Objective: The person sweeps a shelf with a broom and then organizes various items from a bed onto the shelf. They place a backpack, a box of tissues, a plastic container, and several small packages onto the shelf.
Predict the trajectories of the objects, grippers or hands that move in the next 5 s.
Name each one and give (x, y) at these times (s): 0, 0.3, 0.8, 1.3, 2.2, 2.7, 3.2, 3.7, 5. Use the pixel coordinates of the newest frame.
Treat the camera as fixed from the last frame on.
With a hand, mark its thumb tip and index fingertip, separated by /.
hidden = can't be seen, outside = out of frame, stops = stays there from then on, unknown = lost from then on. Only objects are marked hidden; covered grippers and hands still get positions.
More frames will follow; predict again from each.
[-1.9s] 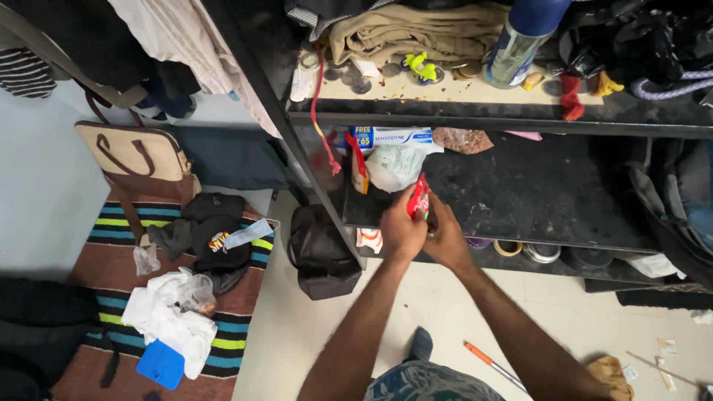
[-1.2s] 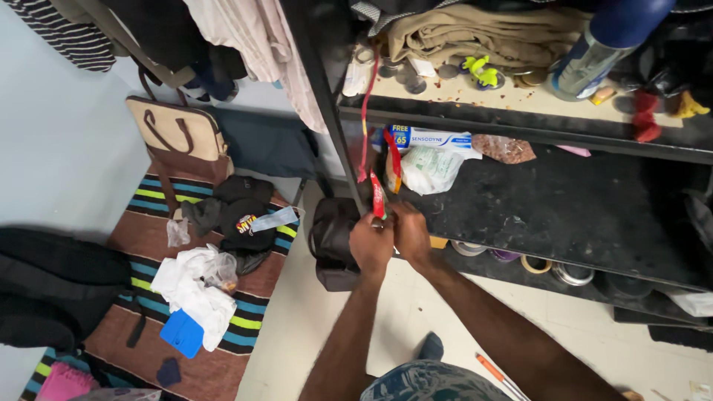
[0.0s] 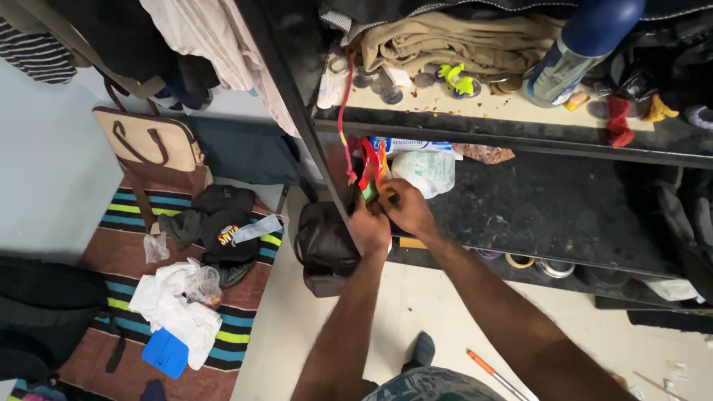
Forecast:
red and green packet: (369, 175) (370, 194) stops
left hand: (375, 202)/(362, 185) (371, 231)/(355, 211) (311, 279)/(299, 264) (223, 344)/(186, 343) outside outside outside outside outside
right hand: (383, 200)/(384, 184) (404, 209)/(408, 201) (323, 281)/(324, 273) (247, 336)/(238, 307) outside outside outside outside outside

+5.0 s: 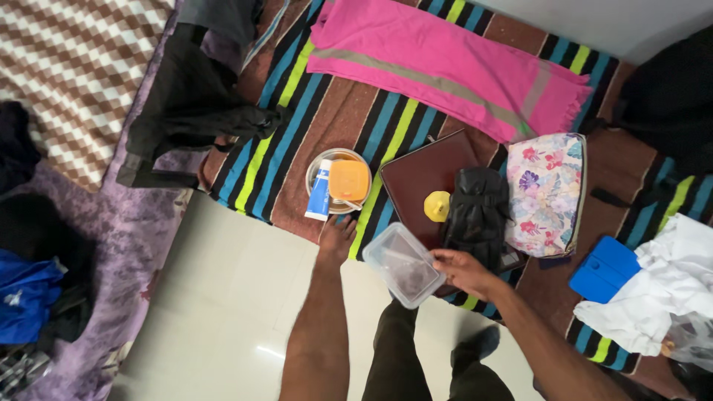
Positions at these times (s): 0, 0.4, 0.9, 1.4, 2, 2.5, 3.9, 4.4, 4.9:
clear plastic container: (404, 264) (409, 275) (421, 246) (479, 265) outside outside outside outside outside
steel plate with orange box and blue tube: (339, 182) (339, 184) (339, 203) (404, 239) outside outside outside outside outside
left hand: (342, 219)/(338, 211) (342, 211)/(334, 209) (335, 230)/(327, 224) (379, 257)/(368, 245) (518, 371)/(513, 353) outside outside outside outside
right hand: (434, 266)/(424, 259) (441, 276)/(431, 269) (455, 252)/(444, 245) (511, 280)/(500, 268) outside outside outside outside outside

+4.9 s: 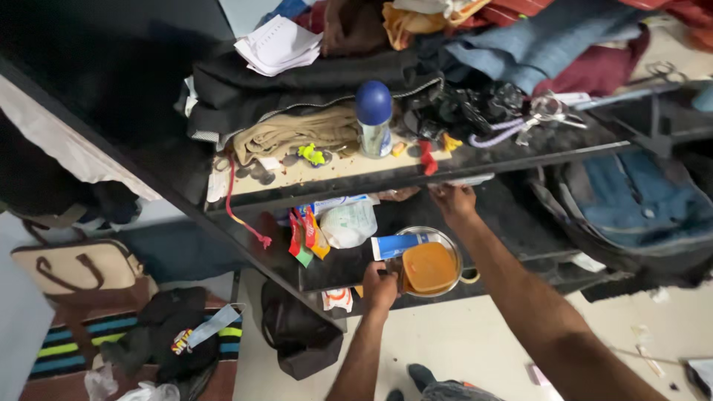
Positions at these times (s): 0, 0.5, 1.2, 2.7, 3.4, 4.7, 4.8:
steel plate with orange box and blue tube: (424, 263) (424, 244) (443, 225) (423, 215) stops
left hand: (395, 273)/(388, 267) (396, 253)/(391, 250) (420, 237)/(412, 232) (299, 327)/(293, 305) outside outside outside
right hand: (445, 172)/(446, 178) (439, 153)/(436, 156) (476, 223)/(469, 213) (312, 300)/(307, 292) outside outside outside

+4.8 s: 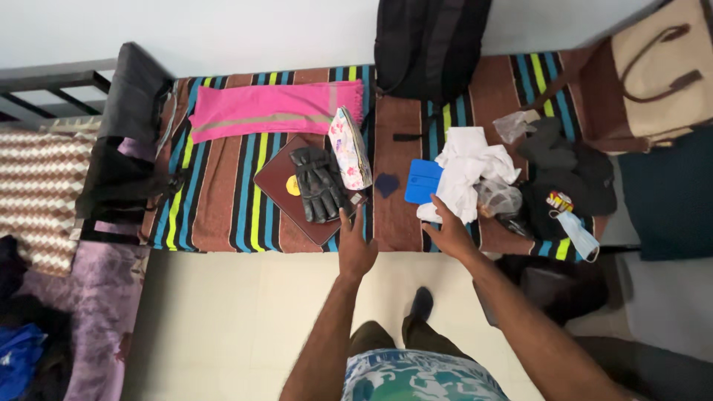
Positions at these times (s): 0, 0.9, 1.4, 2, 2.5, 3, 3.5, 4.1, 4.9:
small round yellow container: (294, 185) (294, 185) (282, 177) (270, 159) (351, 146) (470, 190) (638, 326) outside outside
floral zip pouch: (350, 149) (350, 149) (335, 141) (362, 130) (406, 127) (502, 199) (676, 371) outside outside
left hand: (372, 241)/(358, 205) (296, 193)/(289, 171) (289, 185)/(288, 175) (278, 163)/(271, 159) (357, 151)/(346, 145) (468, 208)/(462, 185) (623, 344)/(629, 316) outside outside
right hand: (424, 227)/(432, 197) (342, 160)/(345, 143) (345, 156)/(354, 161) (363, 145)/(367, 151) (412, 147)/(416, 143) (512, 233)/(525, 220) outside outside unknown

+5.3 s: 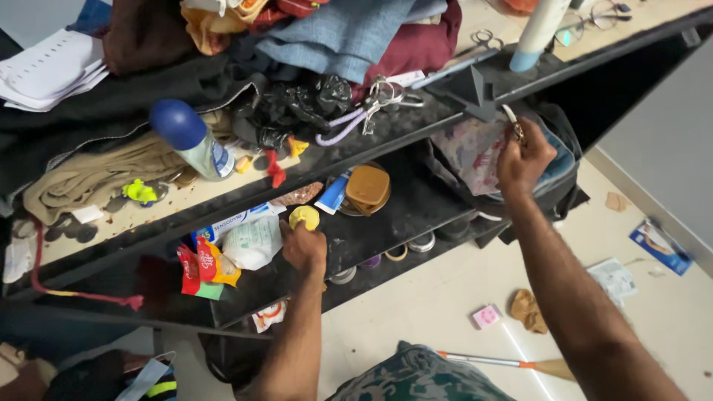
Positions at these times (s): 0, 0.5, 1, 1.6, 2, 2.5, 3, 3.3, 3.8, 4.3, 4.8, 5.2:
small round yellow container: (304, 219) (304, 210) (307, 209) (305, 209) (304, 208) (301, 206) (294, 195) (296, 212) (296, 212) (296, 212) hidden hidden
floral zip pouch: (477, 154) (482, 122) (491, 117) (507, 107) (526, 103) (523, 108) (523, 108) (523, 108) hidden hidden hidden hidden
left hand: (312, 230)/(304, 222) (328, 224)/(318, 210) (339, 219)/(320, 200) (342, 220)/(317, 203) (343, 221)/(317, 205) (339, 220)/(312, 204) (326, 221)/(307, 199) (300, 258)/(289, 234) (237, 373)/(208, 353) outside outside outside
right hand: (519, 134)/(516, 118) (491, 95)/(504, 85) (478, 136)/(500, 115) (502, 116)/(520, 107) (526, 116)/(540, 105) (505, 122)/(557, 107) (384, 183)/(384, 165) (352, 211)/(346, 199) (270, 304)/(266, 292) outside outside outside

